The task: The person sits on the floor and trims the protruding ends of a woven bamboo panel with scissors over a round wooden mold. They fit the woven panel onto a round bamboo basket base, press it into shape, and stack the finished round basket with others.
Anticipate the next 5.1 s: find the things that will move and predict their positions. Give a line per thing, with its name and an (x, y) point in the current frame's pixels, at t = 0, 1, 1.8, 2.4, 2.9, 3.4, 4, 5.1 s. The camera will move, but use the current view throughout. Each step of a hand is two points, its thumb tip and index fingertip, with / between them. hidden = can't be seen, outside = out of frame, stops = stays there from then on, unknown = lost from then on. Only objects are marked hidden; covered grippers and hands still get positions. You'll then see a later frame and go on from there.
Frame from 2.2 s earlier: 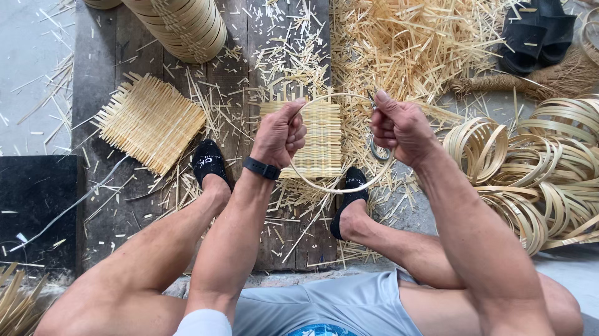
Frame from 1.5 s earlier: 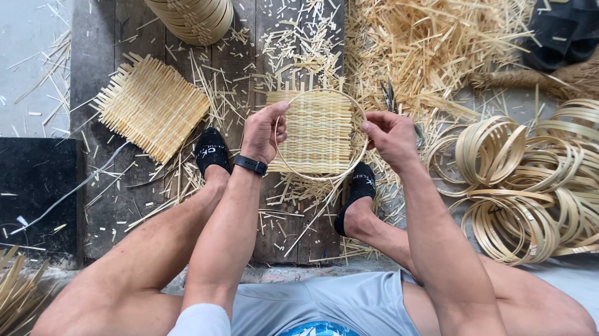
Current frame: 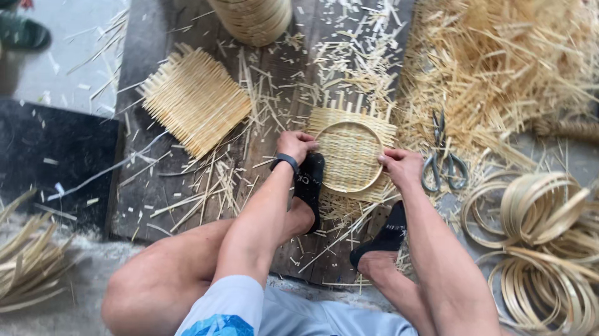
large metal scissors: (442, 154) (442, 154) (442, 154) (442, 154) (445, 150) (439, 172) (415, 180) (413, 176)
round dark wooden mold: hidden hidden hidden (345, 149) (343, 157) (347, 155) (345, 156) (344, 170)
woven bamboo panel: (350, 154) (360, 148) (345, 160) (349, 156) (349, 159) (351, 157) (350, 158) (349, 171)
thin bamboo hoop: (348, 157) (355, 155) (344, 161) (344, 151) (342, 158) (346, 156) (345, 156) (345, 168)
left hand: (319, 143)/(314, 138) (356, 125)/(357, 121) (361, 130)/(353, 115) (333, 192)/(344, 182) (365, 173)/(347, 133) (349, 188)/(369, 146) (357, 180)/(355, 142) (348, 144)/(341, 132)
right hand: (377, 154)/(382, 148) (320, 190)/(327, 155) (368, 117)/(366, 125) (440, 183)/(442, 184) (416, 176)/(449, 168) (414, 189)/(417, 184) (387, 201)/(398, 200) (407, 199)/(426, 184)

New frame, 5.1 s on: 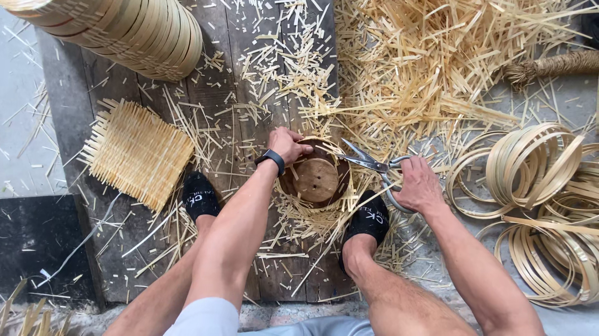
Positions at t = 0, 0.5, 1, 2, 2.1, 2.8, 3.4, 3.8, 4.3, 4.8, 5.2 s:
large metal scissors: (382, 170) (382, 173) (373, 160) (364, 157) (368, 154) (365, 154) (363, 154) (364, 153) (366, 155) (392, 133) (405, 141)
woven bamboo panel: (316, 179) (315, 174) (315, 174) (315, 175) (314, 173) (314, 172) (309, 172) (308, 172) (306, 172) (310, 175) (320, 178)
left hand: (311, 148)/(302, 136) (338, 191)/(304, 157) (326, 197)/(319, 151) (314, 201)/(334, 159) (311, 202)/(331, 156) (334, 185)/(308, 146) (318, 195)/(323, 151) (323, 192)/(322, 151) (326, 195)/(321, 151) (319, 165)/(296, 137) (313, 138)/(307, 135)
right hand: (389, 189)/(405, 168) (393, 194)/(411, 170) (381, 174)/(399, 162) (379, 160)/(389, 154) (384, 161)/(396, 158) (372, 166)/(394, 150) (380, 161)/(389, 154) (374, 163)/(392, 158) (383, 166)/(393, 153) (396, 152)/(413, 146) (346, 169)/(351, 167)

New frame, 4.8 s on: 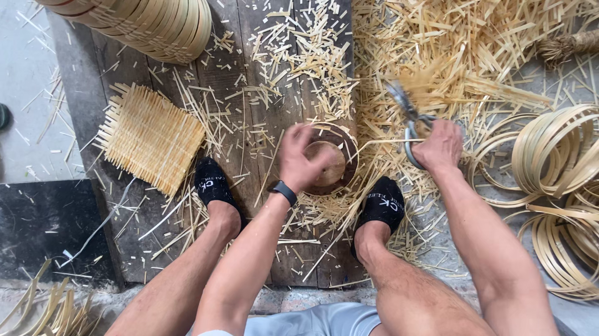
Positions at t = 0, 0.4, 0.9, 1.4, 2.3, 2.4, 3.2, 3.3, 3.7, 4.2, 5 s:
large metal scissors: (410, 117) (422, 125) stops
round dark wooden mold: (323, 162) (335, 166) (335, 164) (334, 160) (344, 163) (349, 169) (353, 172) (330, 169) (316, 171) (298, 169) (298, 169)
woven bamboo panel: (323, 161) (332, 164) (332, 162) (332, 160) (347, 144) (333, 147) (308, 107) (283, 62) hidden hidden hidden
thin bamboo hoop: (323, 159) (332, 162) (332, 161) (332, 160) (349, 145) (335, 147) (308, 107) (283, 62) hidden hidden hidden
woven bamboo panel: (151, 137) (151, 137) (151, 137) (151, 137) (151, 137) (151, 137) (151, 137) (151, 137) (151, 137) (151, 137) (134, 124)
left hand: (332, 151)/(308, 121) (326, 122)/(319, 120) (299, 138)/(291, 132) (301, 158)/(300, 157) (335, 160)/(334, 144) (310, 142)/(312, 131) (301, 146)/(311, 138) (269, 117)/(281, 107) outside (113, 1)/outside (131, 131)/(134, 129)
right hand: (414, 137)/(431, 131) (360, 155)/(364, 153) (360, 168)/(362, 167) (367, 161)/(363, 160) (344, 166)/(362, 141) (370, 172)/(365, 148) (384, 174)/(375, 160) (358, 166)/(355, 157) (385, 161)/(368, 168) (374, 172)/(366, 181) (357, 178)/(350, 186)

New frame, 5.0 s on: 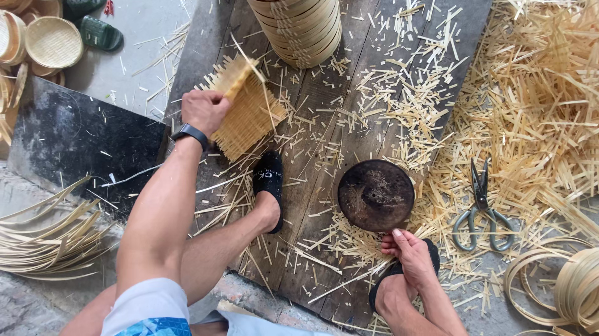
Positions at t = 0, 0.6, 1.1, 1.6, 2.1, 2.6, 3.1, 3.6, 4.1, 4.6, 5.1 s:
woven bamboo panel: (241, 98) (249, 109) (274, 132) (380, 198) (373, 193) stops
thin bamboo hoop: hidden hidden hidden hidden hidden outside outside (498, 302) (455, 316) outside (426, 243)
left hand: (226, 101)/(227, 101) (243, 116)/(243, 112) (263, 130)/(262, 123) (371, 248)/(384, 234) (338, 186)/(329, 181) (309, 153)/(292, 137) (436, 187)/(439, 166) (469, 211)/(472, 242) (447, 223)/(449, 257) (420, 205)/(404, 254) (387, 176)/(394, 193)
right hand: (396, 229)/(385, 232) (397, 226)/(386, 228) (398, 228)/(386, 232) (422, 217)/(418, 215) (399, 212)/(403, 210) (596, 297)/outside outside outside/(578, 294) (473, 295)/(485, 275) (425, 272)/(429, 272) (536, 239)/(498, 240)

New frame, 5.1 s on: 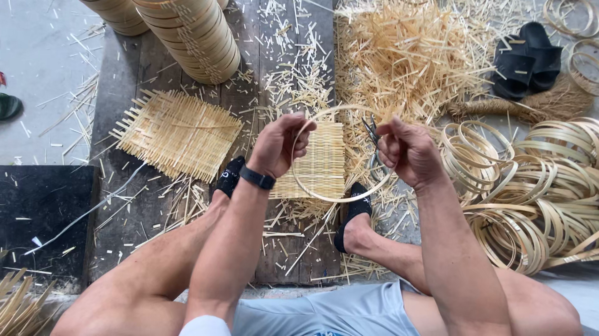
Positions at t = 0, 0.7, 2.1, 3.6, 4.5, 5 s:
large metal scissors: (376, 145) (376, 145) (376, 145) (376, 145) (380, 165) (391, 165)
thin bamboo hoop: (341, 153) (315, 146) (306, 166) (301, 165) (310, 164) (313, 164)
left hand: (298, 115)/(308, 127) (280, 134)/(280, 133) (278, 161)/(273, 157) (312, 146)/(305, 137) (328, 173)/(305, 143) (323, 186)/(321, 148)
right hand: (395, 119)/(379, 131) (351, 147)/(353, 144) (334, 160)/(337, 157) (336, 135)/(337, 138) (377, 180)/(380, 176) (366, 172)/(366, 177)

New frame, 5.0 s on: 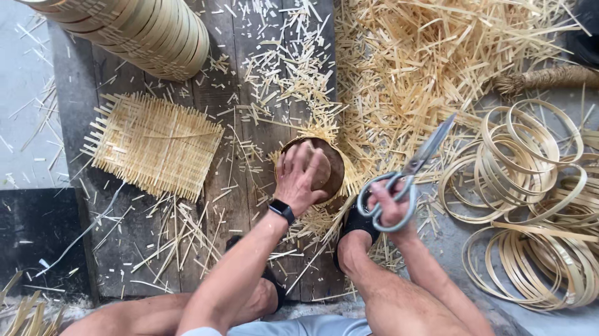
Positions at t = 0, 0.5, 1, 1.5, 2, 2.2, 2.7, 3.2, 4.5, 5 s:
large metal scissors: (408, 174) (382, 181) (371, 169) (362, 156) (362, 156) (360, 157) (364, 157) (359, 154) (356, 156) (362, 155)
left hand: (325, 194)/(320, 152) (327, 185)/(312, 151) (319, 173)/(294, 122) (327, 174)/(290, 134) (329, 185)/(306, 146) (328, 186)/(307, 145) (325, 190)/(317, 149) (330, 193)/(316, 150) (310, 207)/(333, 170) (317, 197)/(321, 155)
right hand: (375, 186)/(375, 189) (374, 196)/(395, 188) (387, 179)/(395, 171) (377, 162)/(387, 158) (371, 167)/(387, 155) (379, 164)/(386, 157) (377, 161)/(386, 157) (368, 166)/(384, 153) (370, 168)/(384, 153) (374, 161)/(384, 154)

